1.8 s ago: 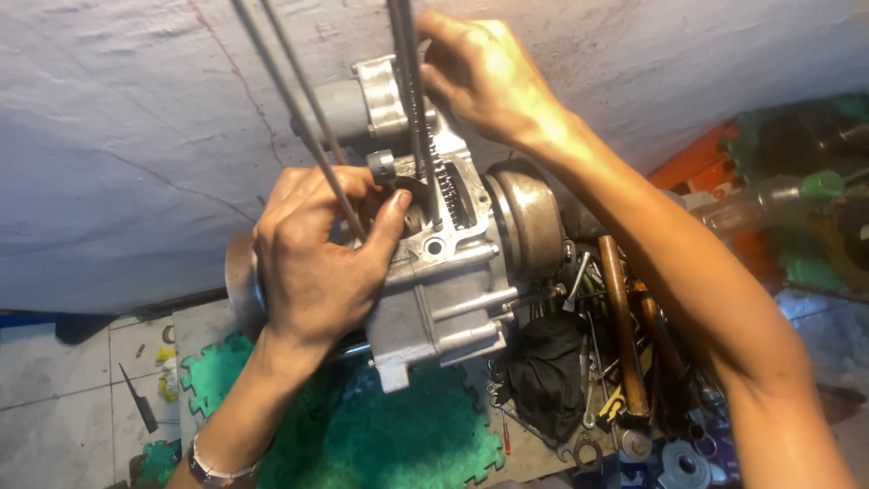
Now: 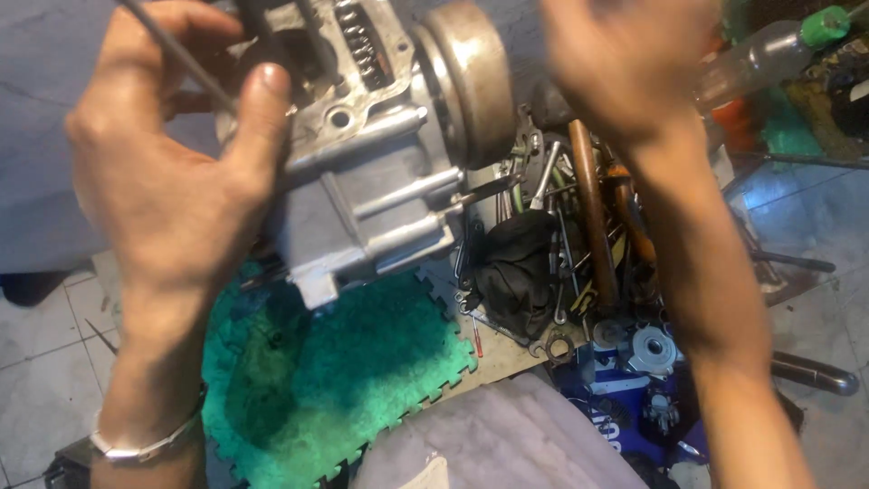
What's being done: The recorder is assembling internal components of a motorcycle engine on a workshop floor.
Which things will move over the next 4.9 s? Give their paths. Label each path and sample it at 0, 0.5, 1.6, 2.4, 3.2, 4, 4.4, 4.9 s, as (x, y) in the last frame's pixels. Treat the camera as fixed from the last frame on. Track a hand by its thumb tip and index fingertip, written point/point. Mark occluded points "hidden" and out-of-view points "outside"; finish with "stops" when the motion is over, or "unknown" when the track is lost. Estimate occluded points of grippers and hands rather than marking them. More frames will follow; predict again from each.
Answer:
black rag: (516, 272) (510, 259) (477, 247) (480, 238) (465, 258) (367, 305) (331, 318) (322, 327)
left hand: (249, 99)/(224, 55) (237, 152)/(178, 117) (370, 207)/(349, 197) (351, 240)/(330, 219) (356, 236)/(337, 212) (351, 311)/(328, 291) (346, 311)/(327, 286) (348, 317)/(319, 284)

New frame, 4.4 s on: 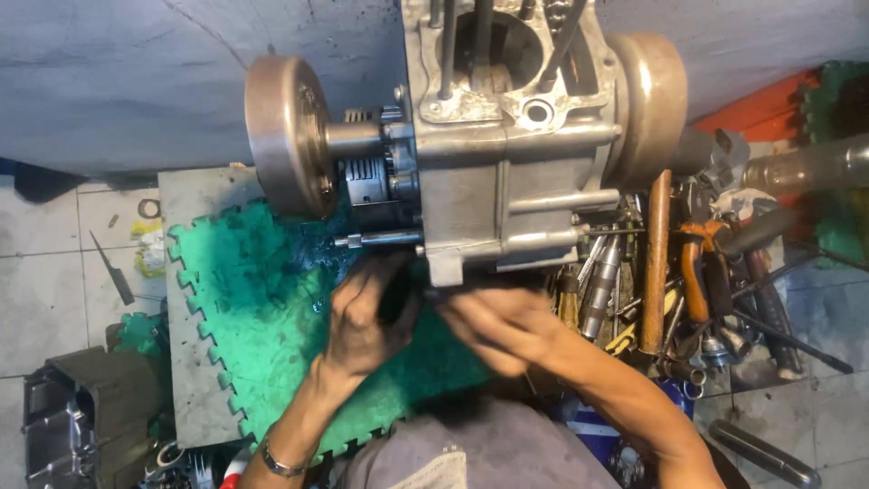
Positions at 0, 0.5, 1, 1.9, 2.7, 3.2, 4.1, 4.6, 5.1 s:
black rag: (414, 292) (417, 293) (426, 300) (455, 291) (441, 285) (423, 307) (581, 311) stops
left hand: (412, 290)/(405, 261) (414, 296)/(401, 256) (413, 303)/(400, 273) (446, 319)/(458, 285) (464, 335)/(457, 297) (403, 366)/(400, 336) (332, 268)/(316, 248) (338, 257)/(340, 259) (346, 263)/(335, 240)
right hand: (463, 311)/(448, 304) (462, 326)/(440, 304) (439, 338)/(425, 328) (537, 318)/(534, 303) (545, 324)/(543, 312) (521, 341)/(515, 319) (593, 273)/(600, 259) (625, 200)/(679, 143) (650, 175)/(642, 167)

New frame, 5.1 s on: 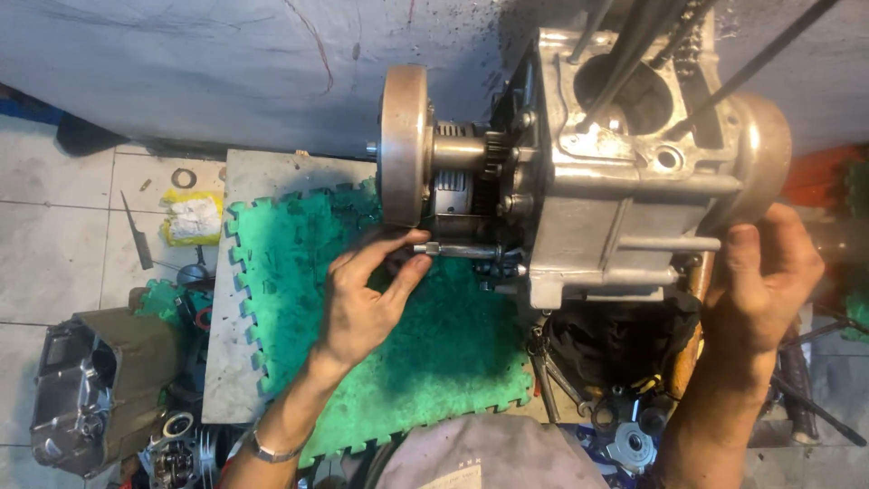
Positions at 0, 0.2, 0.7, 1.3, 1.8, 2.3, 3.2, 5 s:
silver engine crankcase assembly: (627, 187) (629, 184) (614, 182) (602, 183) (583, 187) (582, 202) stops
metal timing chain: (688, 34) (688, 34) (688, 34) (688, 34) (688, 34) (688, 34) (685, 32) outside
left hand: (425, 260)/(418, 236) (429, 254)/(425, 233) (429, 253)/(428, 235) (347, 176)/(346, 142) (355, 157)/(357, 133) (418, 185)/(382, 104) (441, 172)/(401, 93) (436, 168)/(391, 93)
right hand: (743, 226)/(729, 216) (736, 229)/(728, 223) (744, 219)/(730, 206) (720, 190)/(724, 156) (694, 190)/(706, 144) outside (701, 70)/outside outside

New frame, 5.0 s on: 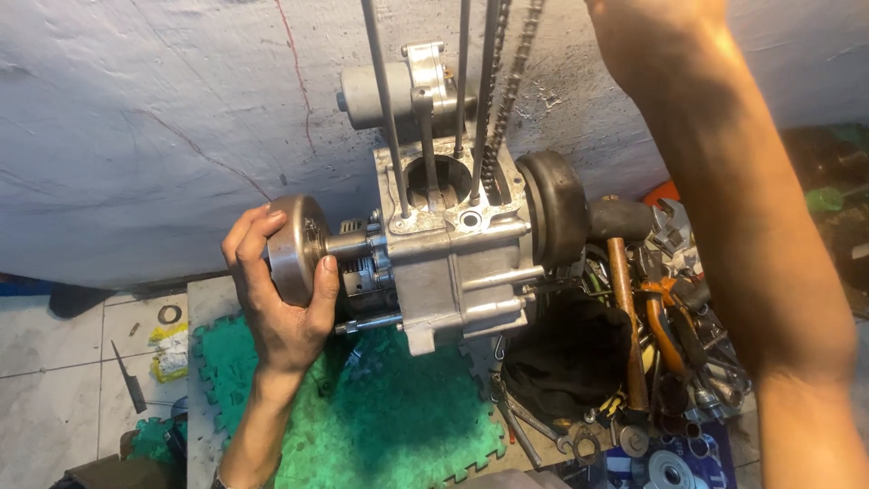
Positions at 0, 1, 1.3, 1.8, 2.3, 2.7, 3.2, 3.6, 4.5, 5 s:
metal timing chain: (509, 82) (537, 247) stops
aluminium clutch cover: outside outside outside outside outside outside outside outside (450, 422) (451, 423)
small black cup of parts: hidden hidden hidden hidden hidden hidden hidden outside (468, 392) (463, 383)
left hand: (332, 259)/(278, 217) (337, 275)/(280, 237) (266, 315)/(263, 317) (369, 372)/(360, 365) outside outside outside outside outside (452, 442)/(456, 422)
right hand: outside (568, 439)/(560, 422) (632, 272)/(640, 262) (598, 252)/(618, 224) (452, 413)/(438, 390) (361, 450)/(352, 440) (382, 438)/(372, 428) (414, 414)/(404, 406) (542, 410)/(536, 340) (539, 394)/(533, 339)

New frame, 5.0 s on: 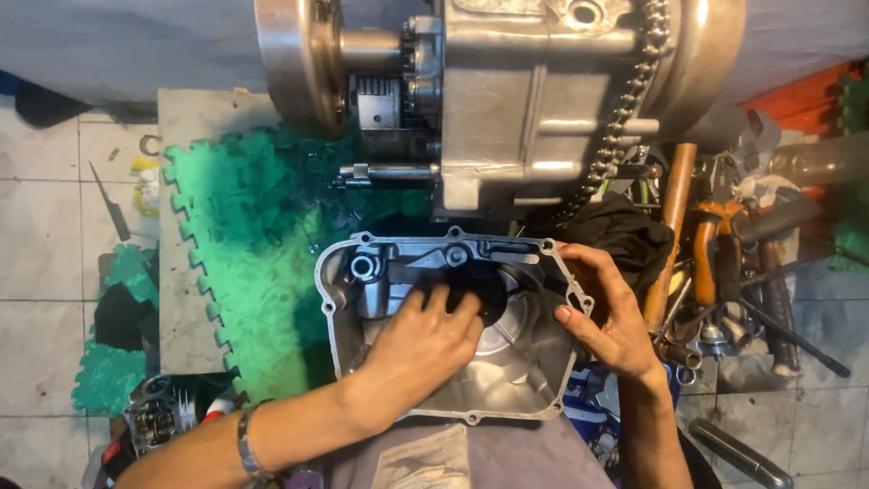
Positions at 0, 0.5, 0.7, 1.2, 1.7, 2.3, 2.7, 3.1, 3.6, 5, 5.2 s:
small black cup of parts: (468, 289) (228, 248) (271, 265) stops
black rubber O-rings: hidden (469, 284) (469, 284) (469, 284) (489, 289) (470, 283) (472, 279) hidden hidden hidden hidden
left hand: (447, 346)/(454, 327) (251, 293)/(240, 281) (285, 298)/(275, 283) (302, 320)/(315, 293) (475, 326)/(519, 303) (453, 321)/(448, 320) (449, 335)/(467, 317) (459, 333)/(467, 313) (460, 333)/(465, 322) (445, 361)/(441, 348) (452, 361)/(443, 353)
right hand: (556, 313)/(561, 253) (567, 303)/(566, 261) (591, 287)/(589, 264) (626, 272)/(622, 266) (626, 283)/(624, 268) (626, 277)/(625, 265) (631, 280)/(628, 267) (632, 277)/(629, 268) (631, 274)/(628, 267) (617, 276)/(613, 268) (628, 277)/(622, 269)

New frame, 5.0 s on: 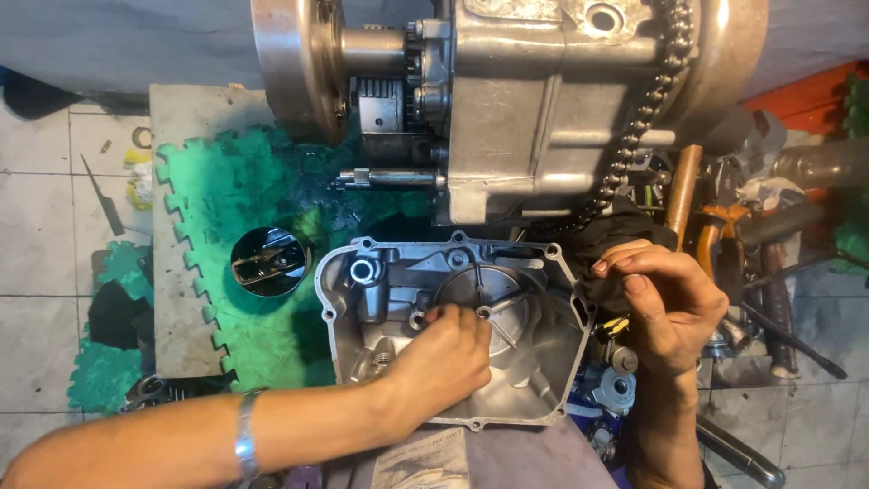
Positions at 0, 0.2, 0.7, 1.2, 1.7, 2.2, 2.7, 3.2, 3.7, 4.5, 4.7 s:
clear plastic tub of gaskets and parts: hidden hidden hidden hidden hidden (230, 356) (242, 359) (62, 392) (212, 351) (402, 342) (386, 355)
left hand: (449, 361)/(445, 348) (456, 361)/(446, 353) (268, 318)/(287, 286) (232, 265)/(232, 255) (28, 409)/(14, 409) (292, 392)/(296, 384) (233, 370)/(246, 362) (141, 403)/(142, 403) (201, 426)/(210, 427) (327, 413)/(323, 357) (350, 448)/(345, 384)
right hand: (629, 279)/(625, 271) (640, 281)/(634, 272) (635, 277)/(633, 269) (628, 275)/(627, 267) (562, 367)/(566, 337) (530, 350)/(518, 322) (540, 339)/(529, 316) (524, 357)/(519, 331) (527, 349)/(514, 315) (509, 360)/(505, 269) (491, 377)/(484, 275)

